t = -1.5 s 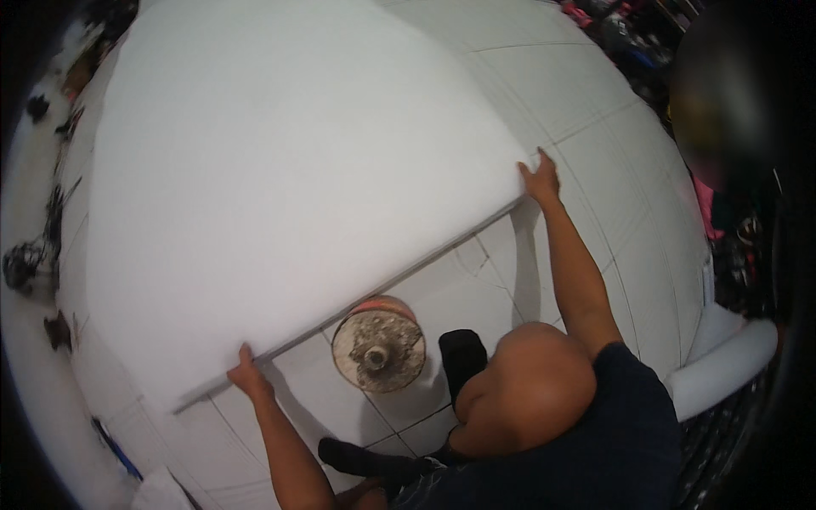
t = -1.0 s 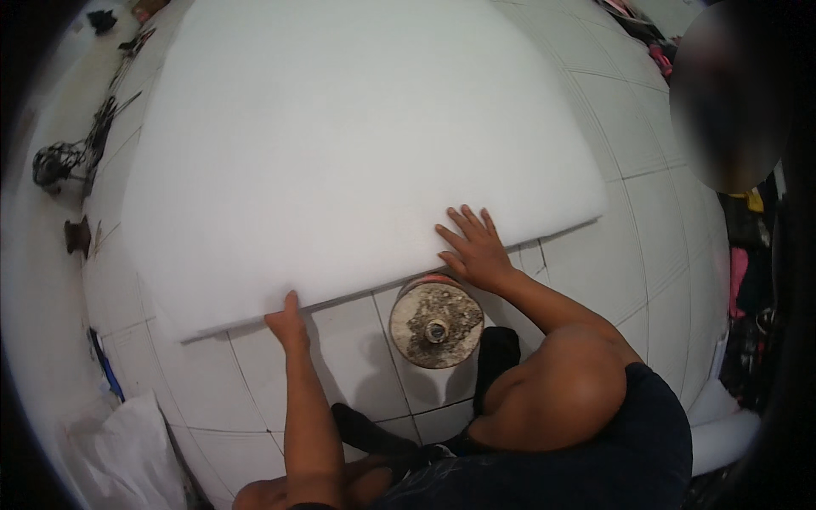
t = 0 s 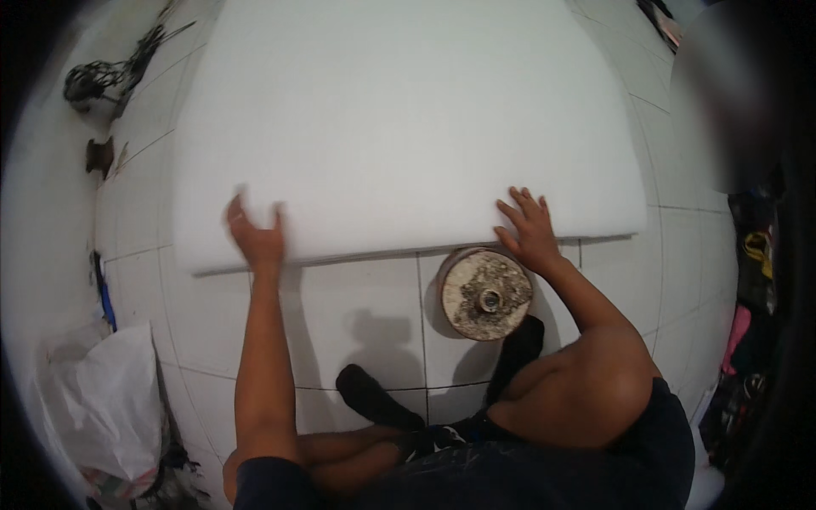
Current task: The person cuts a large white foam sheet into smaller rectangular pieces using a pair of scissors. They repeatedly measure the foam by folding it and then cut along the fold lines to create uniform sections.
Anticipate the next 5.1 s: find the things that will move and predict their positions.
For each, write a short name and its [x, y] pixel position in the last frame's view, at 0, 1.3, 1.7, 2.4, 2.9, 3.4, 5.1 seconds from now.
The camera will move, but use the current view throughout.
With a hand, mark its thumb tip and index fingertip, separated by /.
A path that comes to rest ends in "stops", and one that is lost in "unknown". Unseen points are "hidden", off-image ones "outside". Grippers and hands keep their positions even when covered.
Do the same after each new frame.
round concrete-filled weight: [486, 293] [496, 245] [439, 157] [468, 152] stops
left hand: [289, 215]/[250, 197] [388, 255]/[380, 205] [395, 261]/[382, 213] [298, 431]/[278, 404] [735, 264]/[694, 291] [684, 44]/[656, 43] outside
right hand: [504, 231]/[506, 204] [496, 249]/[513, 235] [436, 167]/[451, 151] [696, 432]/[689, 427] [774, 281]/[765, 283] [765, 211]/[761, 220] unknown

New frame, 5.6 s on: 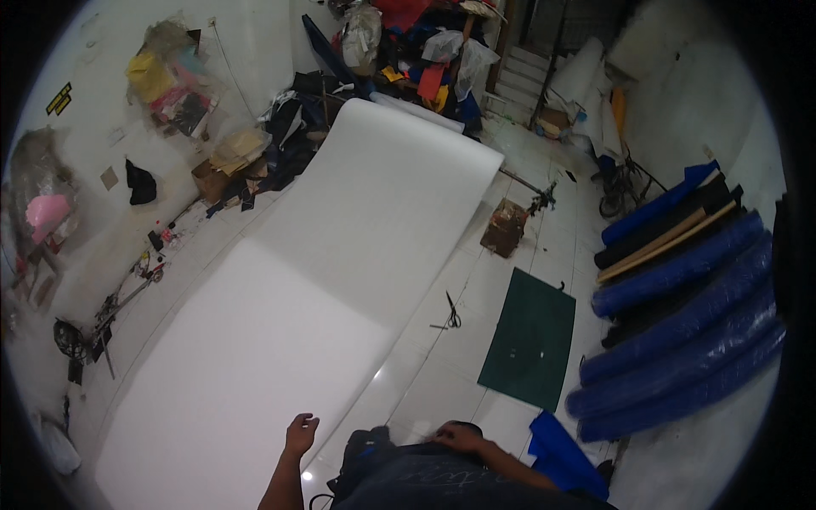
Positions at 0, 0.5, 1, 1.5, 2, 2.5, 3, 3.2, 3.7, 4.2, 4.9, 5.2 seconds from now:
large white foam sheet: [274, 325] [274, 325] [274, 325] [335, 328] [327, 331] [340, 324] [340, 324] [306, 348] [329, 320] stops
left hand: [320, 423]/[312, 420] [449, 394]/[444, 398] [385, 384]/[385, 388] [358, 370]/[351, 371] [349, 400]/[332, 397] [355, 390]/[343, 384] [342, 401]/[337, 414] [336, 405]/[339, 411] [326, 397]/[309, 408] [374, 357]/[358, 351] [397, 343]/[384, 333] [396, 341]/[386, 331]
right hand: [438, 439]/[441, 431] [485, 351]/[488, 354] [458, 262]/[461, 264] [428, 237]/[436, 239] [420, 236]/[431, 236] [402, 328]/[392, 322] [397, 338]/[387, 336] [399, 337]/[389, 335] [394, 335]/[381, 326] [397, 331]/[391, 324] [464, 325]/[469, 321] [453, 325]/[452, 326]

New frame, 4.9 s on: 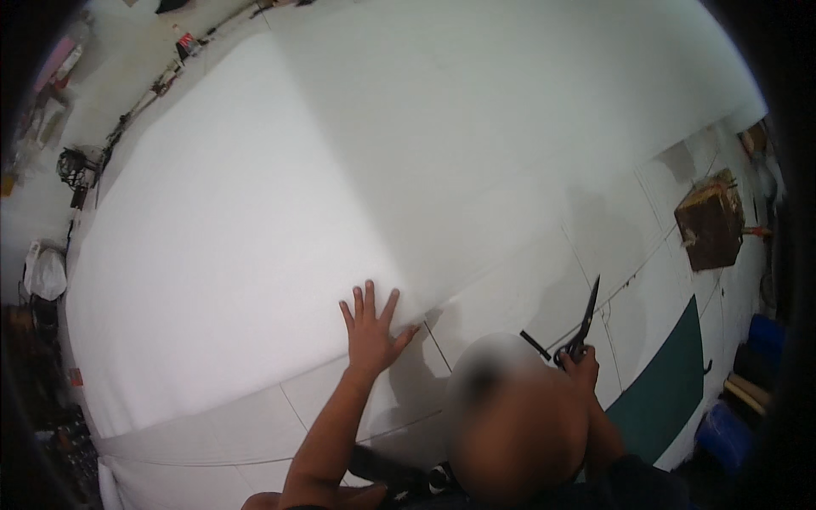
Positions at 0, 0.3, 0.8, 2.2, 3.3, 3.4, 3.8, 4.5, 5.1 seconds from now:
large black scissors: [583, 329] [562, 322] [465, 371] [419, 312] [384, 250] [373, 232] [363, 208] [345, 180] [334, 149]
left hand: [407, 328]/[391, 292] [409, 322]/[398, 290] [407, 324]/[397, 296] [403, 325]/[403, 319] [404, 328]/[402, 320] [404, 328]/[402, 320] [409, 334]/[404, 321] [411, 341]/[404, 325] [345, 236]/[318, 223]
right hand: [564, 355]/[577, 351] [548, 352]/[545, 348] [501, 410]/[480, 403] [430, 349]/[432, 340] [375, 270]/[397, 293] [363, 250]/[387, 278] [353, 226]/[376, 251] [332, 193]/[357, 215] [327, 167]/[348, 186]

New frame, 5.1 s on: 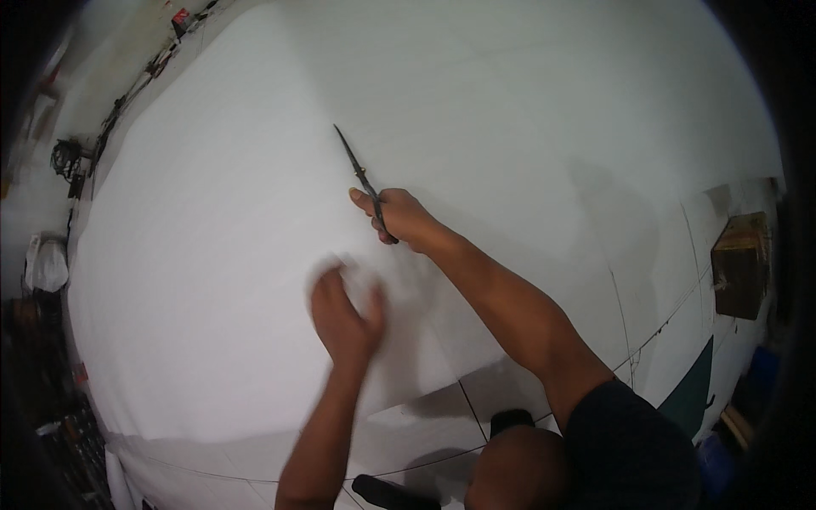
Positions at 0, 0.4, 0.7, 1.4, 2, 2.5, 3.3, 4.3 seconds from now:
large black scissors: [363, 180] [354, 165] [350, 155] [334, 129] [318, 104] [308, 77] [280, 26] [432, 145]
left hand: [374, 287]/[340, 268] [342, 218]/[303, 206] [345, 224]/[307, 209] [358, 254]/[320, 237] [273, 106]/[251, 101] [286, 112]/[264, 106] [293, 125]/[267, 116] [282, 115]/[259, 106]
right hand: [350, 192]/[377, 215] [342, 179]/[369, 209] [339, 176]/[367, 202] [323, 148]/[351, 167] [307, 117]/[332, 135] [297, 90]/[319, 102] [271, 32]/[289, 45] [422, 172]/[442, 171]

